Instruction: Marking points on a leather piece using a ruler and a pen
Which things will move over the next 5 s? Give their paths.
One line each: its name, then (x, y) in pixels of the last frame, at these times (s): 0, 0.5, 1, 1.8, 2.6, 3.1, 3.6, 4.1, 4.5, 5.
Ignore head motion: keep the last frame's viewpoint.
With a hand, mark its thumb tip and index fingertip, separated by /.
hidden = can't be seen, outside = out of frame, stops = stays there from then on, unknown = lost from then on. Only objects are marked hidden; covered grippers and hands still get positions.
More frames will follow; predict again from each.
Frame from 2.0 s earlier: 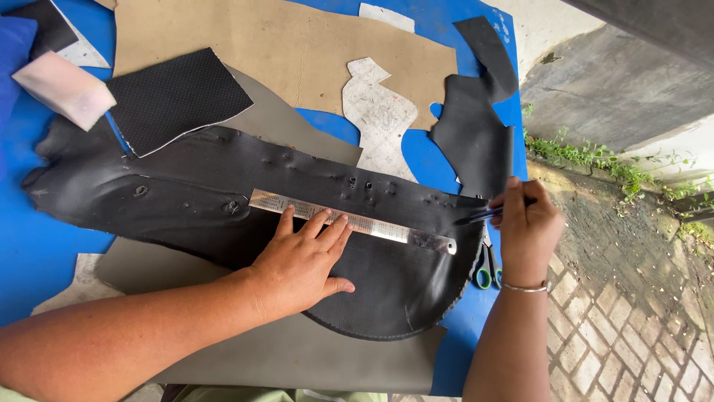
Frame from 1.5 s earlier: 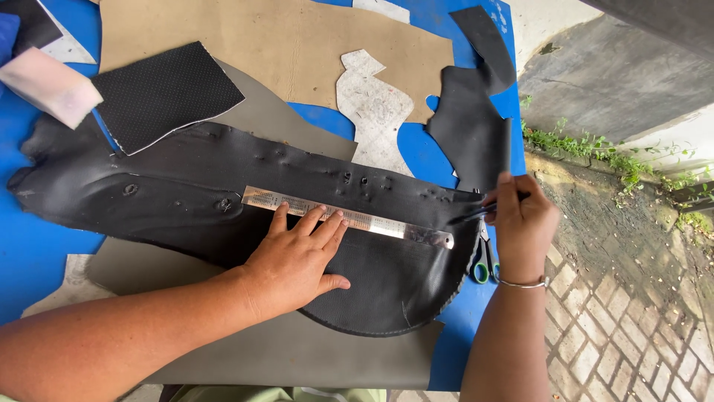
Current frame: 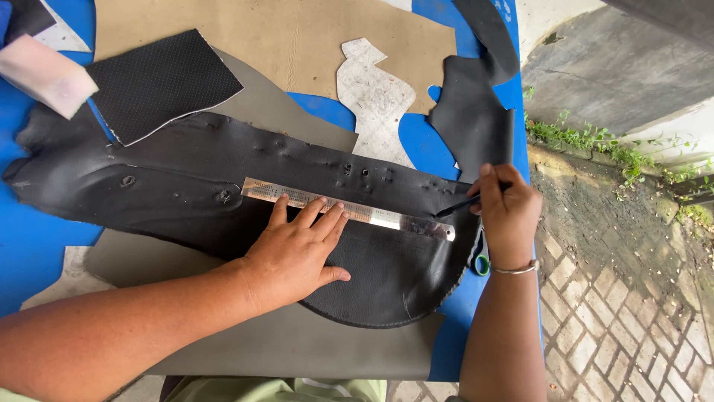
black pen: (471, 201) (488, 202) (441, 200) (278, 162) (428, 196) (454, 197) (408, 181) (386, 193) (456, 199) (415, 191)
right hand: (488, 166)/(476, 184) (508, 169)/(499, 185) (443, 187)/(448, 188) (280, 156)/(284, 152) (434, 187)/(439, 186) (459, 190)/(459, 190) (409, 182)/(412, 176) (389, 187)/(390, 189) (461, 192)/(459, 193) (418, 185)/(414, 187)

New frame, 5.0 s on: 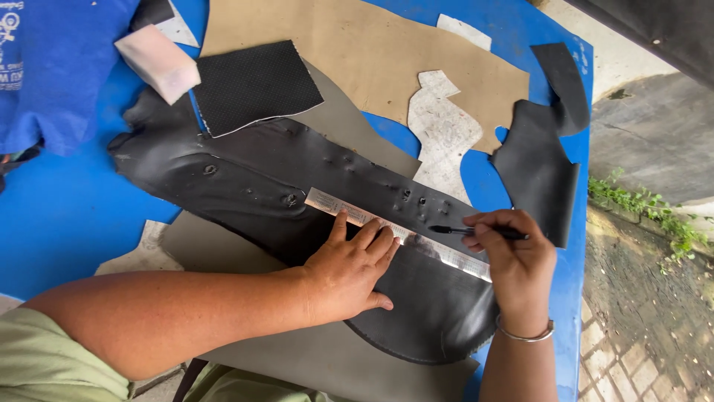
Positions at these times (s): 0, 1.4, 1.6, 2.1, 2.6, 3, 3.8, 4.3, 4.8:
black pen: (479, 232) (486, 242) (526, 257) (464, 240) (526, 253) (545, 239) (505, 246) (512, 237) (526, 242)
steel ruler: (402, 236) (397, 235) (396, 234) (397, 232) (400, 234) (401, 234) (403, 232) (405, 219) (407, 222)
left hand: (392, 305)/(395, 240) (384, 305)/(390, 242) (385, 305)/(391, 241) (386, 304)/(392, 241) (389, 305)/(395, 236) (389, 302)/(395, 237) (390, 303)/(403, 235) (401, 292)/(398, 221) (407, 285)/(395, 220)
right hand: (482, 227)/(478, 228) (499, 233)/(490, 237) (539, 250)/(529, 252) (470, 234)/(466, 237) (547, 242)/(541, 246) (563, 236)/(560, 229) (430, 257)/(438, 254) (443, 234)/(436, 223) (514, 220)/(521, 192)

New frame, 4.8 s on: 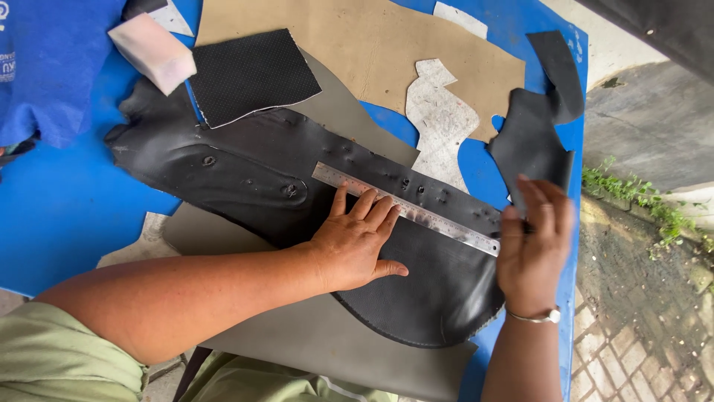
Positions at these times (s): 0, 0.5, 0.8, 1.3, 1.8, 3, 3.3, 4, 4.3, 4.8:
black pen: (524, 227) (418, 165) (361, 153) (424, 181) (516, 220) (506, 210) (375, 165) (509, 226) (509, 224) (535, 232)
right hand: (513, 206)/(519, 177) (420, 168)/(421, 162) (363, 154)/(360, 147) (430, 180)/(424, 176) (524, 217)/(517, 213) (510, 212)/(506, 206) (372, 170)/(368, 161) (522, 227)/(511, 221) (515, 228)/(507, 220) (548, 234)/(539, 228)

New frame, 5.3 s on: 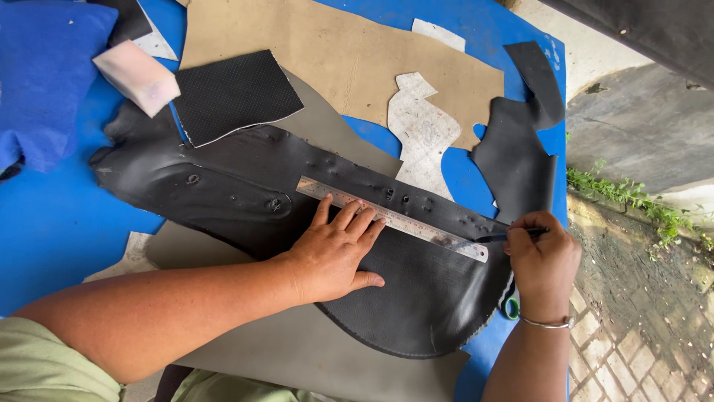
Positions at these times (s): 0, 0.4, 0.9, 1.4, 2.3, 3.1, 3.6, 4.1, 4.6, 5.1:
black pen: (505, 236) (412, 192) (396, 187) (458, 202) (414, 200) (410, 201) (495, 212) (422, 201) (510, 225) (484, 230)
right hand: (518, 233)/(512, 231) (411, 198)/(407, 186) (402, 186)/(398, 180) (460, 204)/(460, 195) (416, 203)/(415, 196) (413, 199)/(414, 195) (506, 207)/(507, 206) (420, 199)/(425, 195) (518, 218)/(516, 216) (426, 240)/(422, 225)

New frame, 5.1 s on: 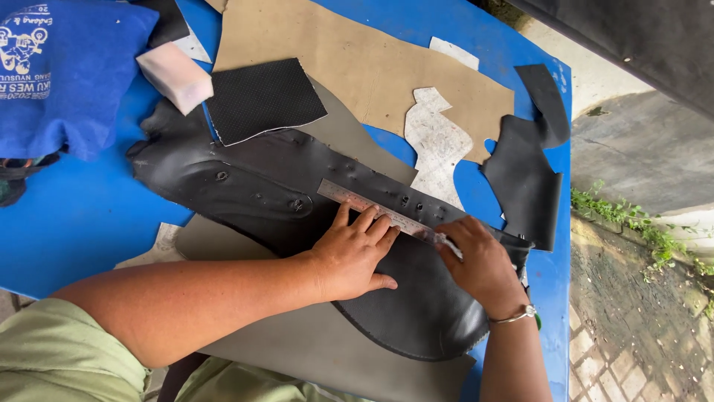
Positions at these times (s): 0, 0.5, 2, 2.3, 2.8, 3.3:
black pen: (496, 239) (497, 242) (513, 240) (497, 220) (383, 159) (440, 189)
steel ruler: (406, 224) (405, 223) (418, 215) (415, 214) stops
left hand: (396, 284)/(395, 228) (400, 280)/(396, 227) (412, 261)/(399, 211) (412, 260)/(402, 209) (412, 263)/(397, 212) (408, 265)/(397, 214)
right hand: (439, 245)/(436, 231) (425, 242)/(430, 237) (453, 218)/(453, 203) (515, 198)/(505, 187) (381, 152)/(380, 151) (442, 181)/(442, 181)

